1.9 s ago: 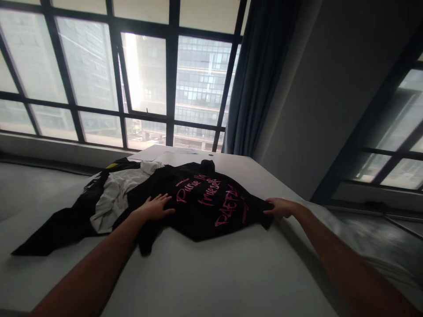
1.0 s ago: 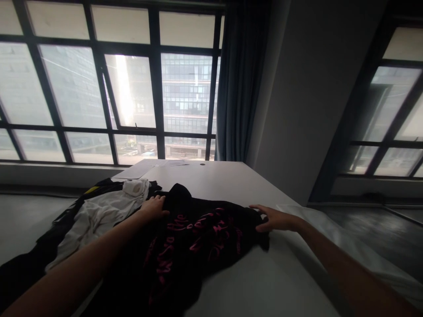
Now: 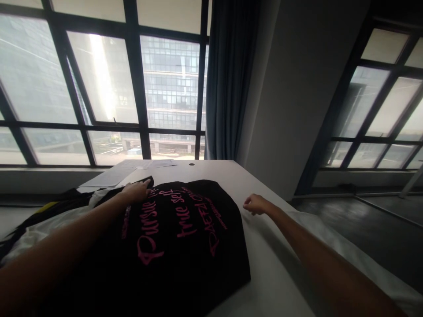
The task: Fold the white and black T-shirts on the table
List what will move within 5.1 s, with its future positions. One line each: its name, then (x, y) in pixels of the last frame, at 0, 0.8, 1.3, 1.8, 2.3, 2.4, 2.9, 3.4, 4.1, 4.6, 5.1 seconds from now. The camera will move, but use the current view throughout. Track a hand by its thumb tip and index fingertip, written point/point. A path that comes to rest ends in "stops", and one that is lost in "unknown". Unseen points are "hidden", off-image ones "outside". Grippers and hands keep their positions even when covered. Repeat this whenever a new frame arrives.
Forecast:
black T-shirt with pink lettering: (172, 238) (168, 242) (182, 234) (178, 243) (184, 264) (186, 260) (192, 243) (190, 233) (189, 237) (183, 249) (180, 252)
left hand: (154, 189)/(152, 183) (154, 238)/(149, 223) (162, 238)/(161, 223) outside/(170, 302) outside (137, 288)/(147, 281) (152, 191)/(151, 186) (154, 171)/(154, 169) (134, 267)/(135, 243) (103, 276)/(116, 256) outside
right hand: (242, 206)/(244, 206) (227, 203)/(224, 201) (288, 236)/(286, 232) (243, 232)/(240, 221) (259, 251)/(263, 243) (252, 229)/(259, 229) (241, 199)/(241, 192) (241, 185)/(243, 180) (248, 237)/(245, 224) (275, 251)/(264, 240) (290, 267)/(274, 242)

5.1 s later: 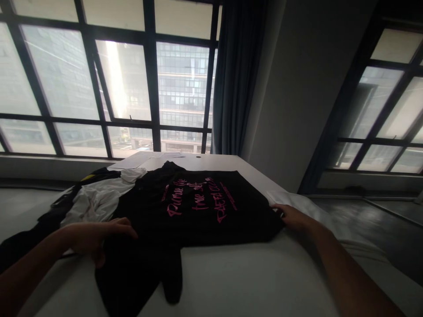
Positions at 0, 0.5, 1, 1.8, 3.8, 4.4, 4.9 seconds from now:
black T-shirt with pink lettering: (192, 203) (191, 204) (191, 205) (191, 205) (190, 199) (193, 206) (195, 216)
left hand: (103, 267)/(136, 241) (118, 246)/(127, 243) (115, 236)/(131, 220) (111, 240)/(125, 229) unknown
right hand: (275, 222)/(264, 208) (267, 216)/(254, 196) (271, 220)/(258, 213) (273, 225)/(261, 215) (267, 202)/(270, 199) (280, 216)/(281, 213) (268, 216)/(263, 210)

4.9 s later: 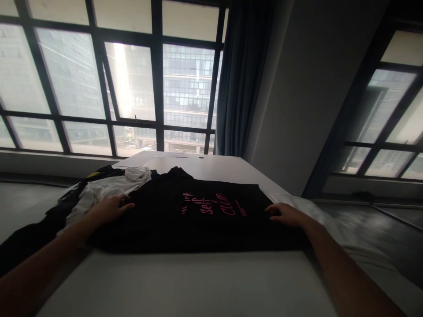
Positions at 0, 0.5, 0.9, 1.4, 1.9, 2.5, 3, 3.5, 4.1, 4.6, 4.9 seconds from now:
black T-shirt with pink lettering: (196, 216) (195, 213) (195, 214) (194, 215) (193, 214) (194, 218) (202, 222) (197, 212) (195, 223) stops
left hand: (135, 206)/(131, 202) (135, 200)/(137, 194) (139, 231)/(143, 209) (115, 225)/(129, 208) unknown
right hand: (270, 218)/(265, 212) (270, 207)/(266, 203) (253, 213)/(250, 207) (256, 205)/(257, 206) (258, 211)/(256, 207) (249, 190)/(249, 186) (247, 195)/(245, 184) (263, 196)/(259, 194) (271, 202)/(264, 200) (268, 205)/(263, 204) (271, 209)/(262, 204)

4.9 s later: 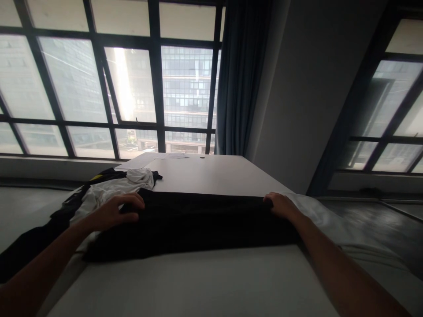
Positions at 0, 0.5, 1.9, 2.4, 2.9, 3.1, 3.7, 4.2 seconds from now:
left hand: (142, 216)/(144, 212) (149, 217)/(143, 226) (150, 187)/(147, 192) (148, 184)/(146, 186) (158, 215)/(163, 205) (136, 216)/(135, 207) (113, 240)/(118, 228) unknown
right hand: (273, 207)/(264, 203) (275, 208)/(265, 203) (256, 194)/(257, 192) (264, 186)/(262, 187) (259, 204)/(259, 199) (275, 212)/(279, 204) (296, 210)/(297, 212) (310, 235)/(305, 229)

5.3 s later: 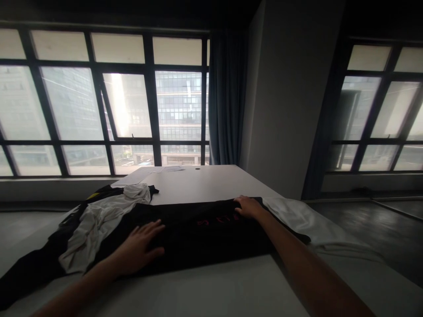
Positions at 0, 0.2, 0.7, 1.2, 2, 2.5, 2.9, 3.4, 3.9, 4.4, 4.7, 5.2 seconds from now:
black T-shirt with pink lettering: (196, 233) (197, 234) (192, 236) (197, 233) (204, 194) (212, 212) (210, 210) (199, 218) (198, 221) (192, 220) stops
left hand: (158, 244)/(160, 228) (163, 259)/(169, 238) (159, 254)/(168, 237) (126, 267)/(143, 259) (153, 153)/(158, 156) (192, 194)/(192, 191) (217, 253)/(213, 226) (172, 236)/(179, 233) (168, 262)/(172, 250) (173, 237)/(176, 240) (179, 246)/(187, 244) (157, 249)/(171, 238)
right hand: (238, 213)/(235, 205) (236, 218)/(235, 210) (228, 220)/(230, 214) (153, 206)/(155, 203) (203, 148)/(202, 142) (219, 187)/(220, 183) (238, 220)/(240, 212) (239, 239)/(239, 237) (217, 233)/(216, 229) (202, 249)/(198, 223) (192, 263)/(186, 231) (198, 233)/(196, 229)

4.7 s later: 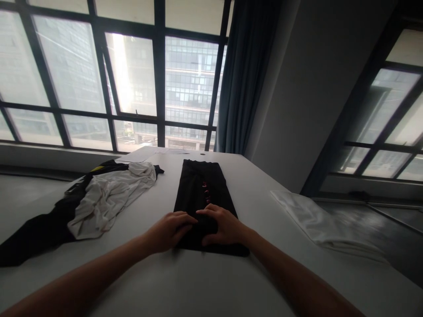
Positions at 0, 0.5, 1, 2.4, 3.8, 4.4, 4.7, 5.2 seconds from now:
black T-shirt with pink lettering: (205, 203) (205, 202) (205, 204) (204, 205) (204, 200) (205, 202) (208, 213) (206, 211)
left hand: (191, 226)/(198, 225) (167, 226)/(180, 217) (162, 235)/(169, 235) (174, 222)/(180, 225) (179, 212)/(177, 200) (176, 220)/(176, 212) (176, 240)/(182, 227) (181, 209)/(181, 200)
right hand: (201, 243)/(196, 213) (209, 216)/(207, 212) (203, 228)/(205, 224) (238, 225)/(223, 216) (229, 204)/(231, 196) unknown

